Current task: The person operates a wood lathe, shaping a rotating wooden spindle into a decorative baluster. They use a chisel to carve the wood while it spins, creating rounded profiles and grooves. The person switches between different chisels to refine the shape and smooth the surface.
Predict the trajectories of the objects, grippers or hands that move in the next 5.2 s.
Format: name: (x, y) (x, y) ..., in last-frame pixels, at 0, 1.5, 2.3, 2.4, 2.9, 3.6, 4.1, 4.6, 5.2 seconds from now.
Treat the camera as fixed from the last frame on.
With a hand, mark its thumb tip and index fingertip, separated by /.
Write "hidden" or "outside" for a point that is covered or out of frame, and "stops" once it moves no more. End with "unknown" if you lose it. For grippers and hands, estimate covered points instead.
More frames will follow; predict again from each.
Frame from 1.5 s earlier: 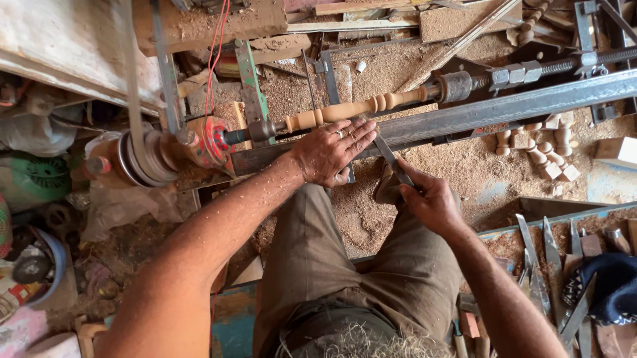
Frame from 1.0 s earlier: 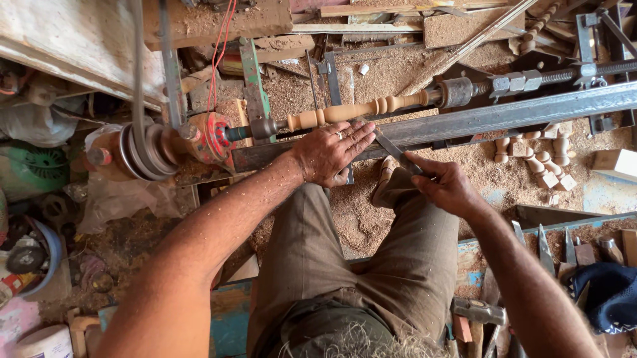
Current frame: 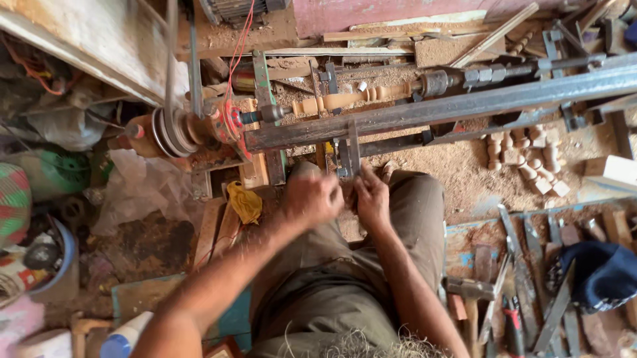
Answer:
flat steel chisel: (355, 159) (344, 144) (355, 135) (357, 134) (361, 134) (361, 131) (358, 130) (358, 132) (354, 135)
left hand: (335, 189)/(334, 180) (325, 136)/(343, 124) (332, 126)/(355, 118) (329, 127)/(356, 117) (330, 125)/(363, 115) (334, 124)/(364, 114) (344, 123)/(363, 110) (339, 124)/(362, 113) (345, 125)/(354, 116)
right hand: (359, 180)/(356, 169) (339, 158)/(350, 139) (349, 154)/(361, 135) (350, 152)/(362, 134) (354, 151)/(366, 132) (354, 147)/(368, 131) (349, 143)/(366, 128) (349, 148)/(364, 130) (345, 152)/(359, 133)

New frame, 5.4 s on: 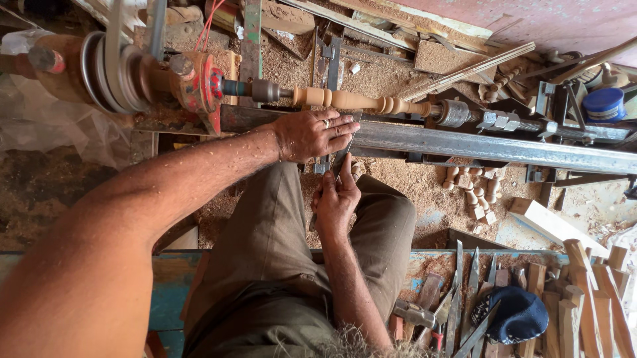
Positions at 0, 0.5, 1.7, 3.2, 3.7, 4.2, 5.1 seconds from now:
flat steel chisel: (340, 156) (337, 158) (390, 151) (370, 152) (363, 155) (341, 164) (399, 183)
left hand: (336, 141)/(345, 133) (333, 144)/(338, 134) (355, 131)/(384, 129) (356, 135)/(360, 127) (357, 136)/(351, 128) (347, 144)/(334, 136) (376, 172)/(414, 159)
right hand: (327, 174)/(346, 153) (322, 178)/(341, 157) (392, 168)/(394, 146) (369, 169)/(373, 146) (360, 166)/(366, 144) (333, 174)/(345, 150) (393, 199)/(408, 182)

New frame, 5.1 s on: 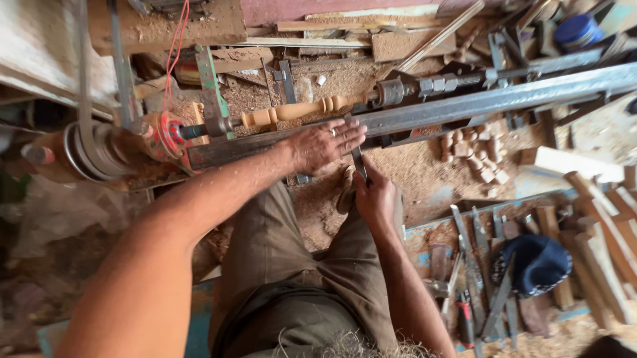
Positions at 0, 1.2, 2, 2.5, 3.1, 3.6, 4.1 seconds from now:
flat steel chisel: (358, 162) (346, 150) (341, 150) (346, 148) stops
left hand: (337, 159)/(363, 137) (334, 130)/(356, 120) (334, 130)/(350, 118) (334, 130)/(357, 116) (336, 130)/(360, 117) (329, 125)/(362, 120) (339, 130)/(357, 121)
right hand: (358, 177)/(366, 159) (341, 160)/(354, 142) (335, 162)/(346, 143) (340, 160)/(351, 141) stops

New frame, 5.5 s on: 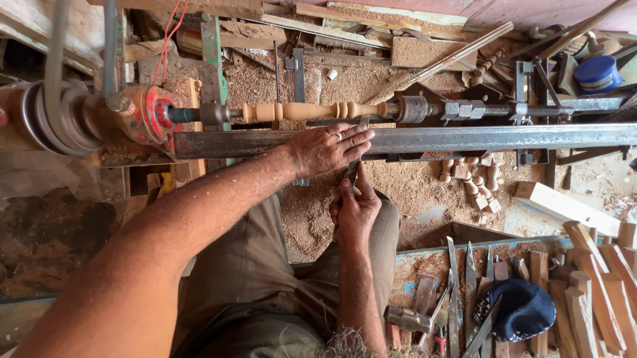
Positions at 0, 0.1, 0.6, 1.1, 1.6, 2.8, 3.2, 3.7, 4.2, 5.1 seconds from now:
flat steel chisel: (353, 167) (354, 167) (360, 165) (353, 168) (351, 171) (362, 168) (357, 168) (351, 168) (363, 249) (400, 264)
left hand: (346, 149)/(366, 141) (347, 150)/(368, 141) (350, 156)/(378, 143) (348, 144)/(367, 139) (349, 151)/(362, 142) (349, 153)/(377, 144) (349, 151)/(376, 141) (349, 148)/(366, 139) (355, 177)/(365, 173) (333, 177)/(365, 162)
right hand: (345, 182)/(359, 162) (346, 182)/(360, 162) (352, 182)/(368, 162) (345, 182)/(360, 160) (341, 185)/(356, 164) (352, 183)/(367, 164) (350, 181)/(366, 161) (343, 182)/(359, 162) (376, 224)/(369, 202) (380, 275)/(384, 274)

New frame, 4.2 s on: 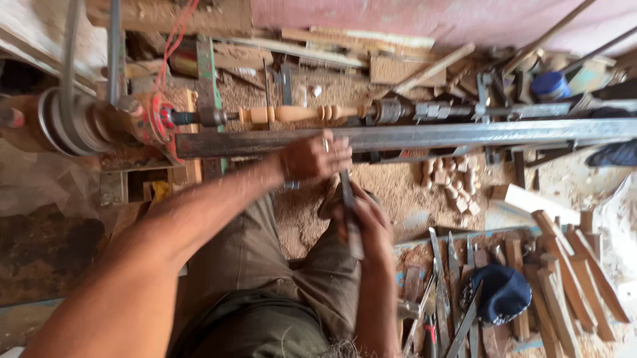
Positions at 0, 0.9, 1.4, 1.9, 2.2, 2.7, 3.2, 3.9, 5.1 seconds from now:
flat steel chisel: (349, 204) (383, 229) (376, 313) (366, 337) (366, 337) (366, 337) hidden hidden hidden
slender metal file: (420, 310) (420, 310) (420, 310) (420, 310) (420, 311) (452, 285) (318, 157) (286, 104) (324, 105)
left hand: (341, 160)/(349, 156) (321, 163)/(349, 148) (311, 192)/(311, 199) (282, 220)/(285, 213) (289, 226)/(292, 217) (298, 233)/(304, 225) (311, 155)/(280, 144) (292, 82)/(274, 84) (323, 92)/(314, 80)
right hand: (360, 195)/(354, 179) (367, 252)/(371, 251) (357, 352)/(365, 345) outside/(424, 355) (416, 327)/(422, 321) (458, 306)/(449, 301) (299, 205)/(301, 178) (261, 113)/(265, 96) (315, 115)/(309, 100)

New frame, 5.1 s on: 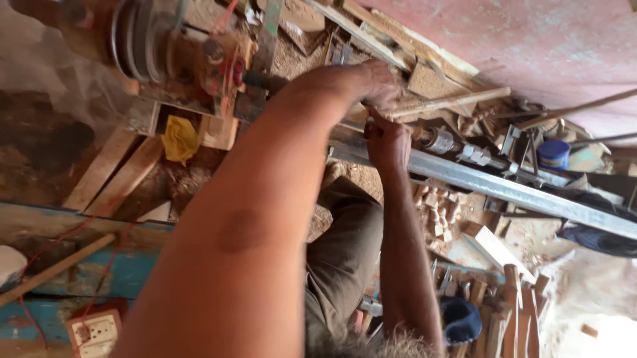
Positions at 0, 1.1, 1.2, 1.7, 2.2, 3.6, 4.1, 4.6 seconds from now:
slender metal file: (372, 111) (358, 81) (377, 81) (346, 97) (364, 105) (345, 98) (363, 107) (365, 105)
left hand: (385, 107)/(382, 93) (342, 70)/(350, 73) (344, 55)/(344, 60) (337, 97)/(342, 92) (374, 106)/(358, 97) (363, 90)/(353, 98) (350, 100)/(342, 92) (394, 90)/(378, 83)
right hand: (373, 126)/(373, 111) (356, 94)/(357, 80) (370, 89)/(374, 80) (339, 115)/(340, 104) (368, 125)/(367, 101) (350, 115)/(349, 98) (371, 122)/(369, 106) (375, 125)/(373, 113)

